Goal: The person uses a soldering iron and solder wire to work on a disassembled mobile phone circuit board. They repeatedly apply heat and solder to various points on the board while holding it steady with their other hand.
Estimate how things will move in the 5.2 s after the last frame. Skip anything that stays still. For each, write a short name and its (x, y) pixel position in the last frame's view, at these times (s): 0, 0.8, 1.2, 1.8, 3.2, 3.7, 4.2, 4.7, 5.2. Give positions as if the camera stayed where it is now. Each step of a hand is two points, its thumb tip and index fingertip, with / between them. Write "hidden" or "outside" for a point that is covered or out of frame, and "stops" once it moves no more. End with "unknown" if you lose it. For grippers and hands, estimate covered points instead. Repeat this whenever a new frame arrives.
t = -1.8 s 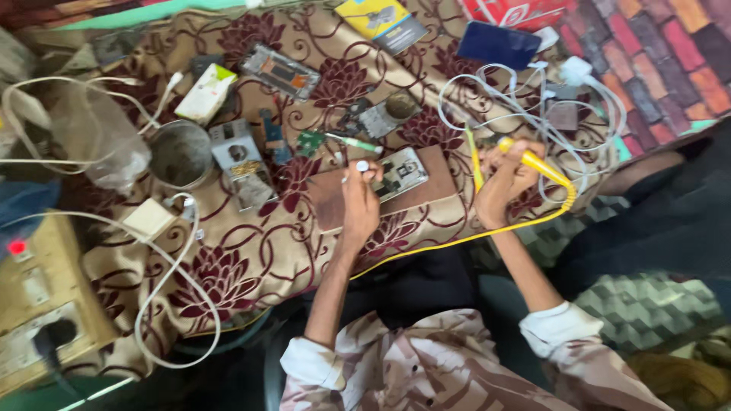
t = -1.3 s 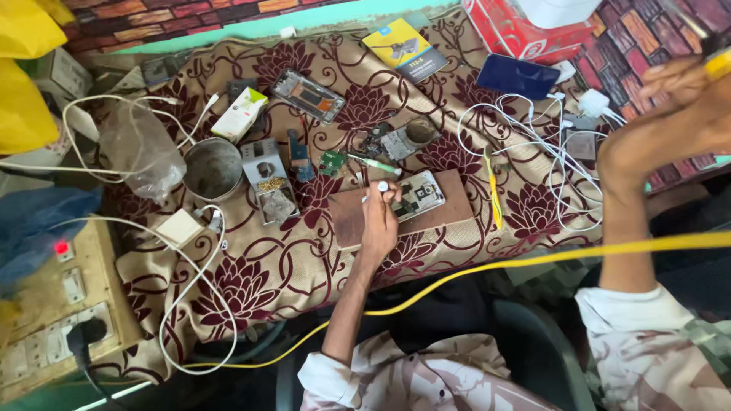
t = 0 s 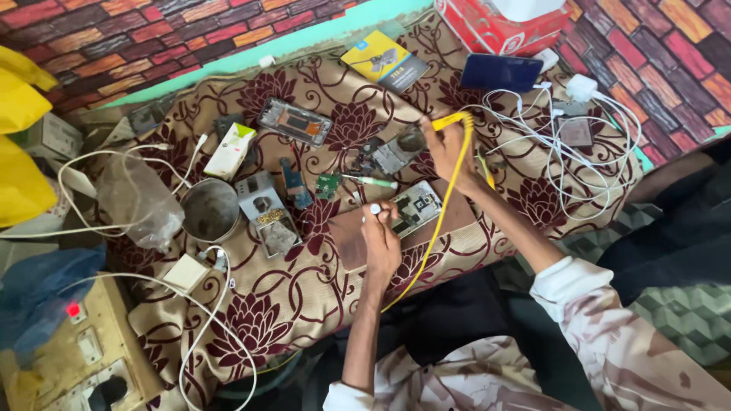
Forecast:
yellow soldering iron: (441, 123) (480, 210) (481, 210) (483, 209) (478, 213) stops
white-capped solder wire tube: (376, 210) (372, 208) (370, 203) (426, 161) (368, 213) (374, 212) (375, 211) (372, 208) (334, 351)
left hand: (379, 217)/(384, 210) (376, 211)/(382, 206) (372, 205)/(379, 203) (442, 172)/(434, 158) (376, 212)/(377, 205) (377, 218)/(385, 206) (378, 221)/(384, 207) (377, 215)/(382, 205) (345, 306)/(325, 295)
right hand: (425, 118)/(429, 122) (492, 190)/(481, 199) (492, 190)/(482, 200) (493, 189)/(480, 199) (486, 195)/(481, 205) (496, 195)/(487, 201) (489, 195)/(482, 204) stops

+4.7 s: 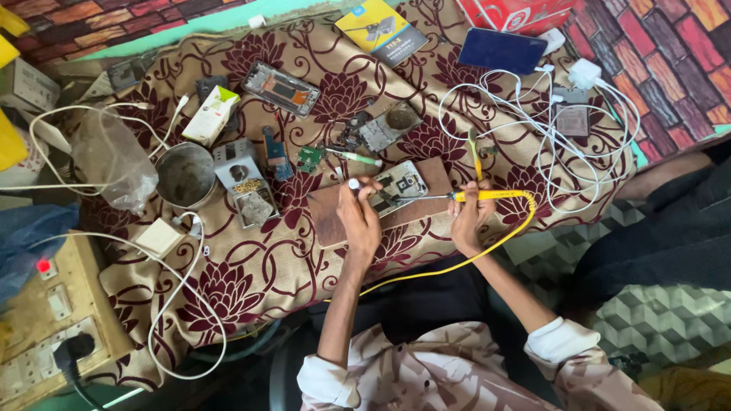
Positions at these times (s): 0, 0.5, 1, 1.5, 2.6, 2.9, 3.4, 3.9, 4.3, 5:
yellow soldering iron: (464, 196) (463, 197) (462, 195) (462, 197) (465, 195) (464, 196) (463, 199) (460, 189) (448, 120) (434, 98)
white-capped solder wire tube: (354, 185) (274, 328) (328, 218) (352, 181) (358, 185) (358, 182) stops
left hand: (359, 193)/(364, 182) (292, 283)/(269, 271) (342, 213)/(346, 202) (359, 184)/(366, 179) (360, 193)/(370, 184) (362, 190)/(370, 181) stops
right hand: (472, 179)/(467, 190) (471, 180)/(467, 191) (472, 179)/(466, 189) (470, 180)/(466, 188) (476, 180)/(469, 188) (472, 179)/(469, 190) (467, 185)/(466, 195) (457, 176)/(465, 186) (442, 110)/(446, 118) (418, 89)/(428, 97)

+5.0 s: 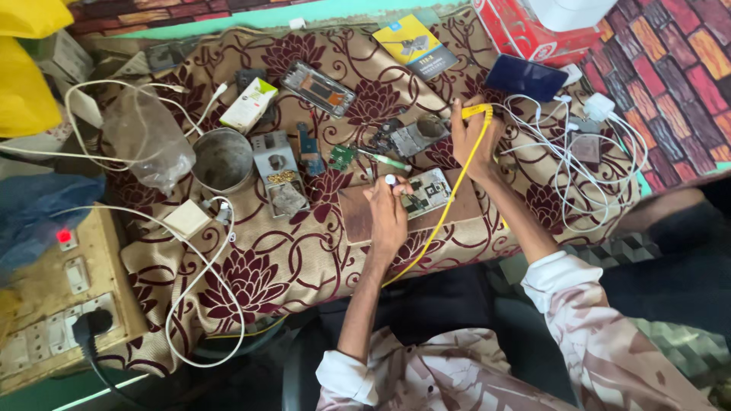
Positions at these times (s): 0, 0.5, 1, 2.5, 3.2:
yellow soldering iron: (468, 112) (494, 130) (494, 200) (486, 208) (485, 209)
white-capped solder wire tube: (391, 180) (388, 181) (384, 182) (374, 179) (410, 219)
left hand: (394, 189)/(401, 183) (392, 188)/(399, 182) (389, 186)/(397, 183) (383, 185)/(390, 181) (415, 194)/(417, 195)
right hand: (454, 102)/(462, 111) (494, 114)/(492, 127) (512, 186)/(497, 195) (497, 192)/(487, 200) (498, 195)/(486, 197)

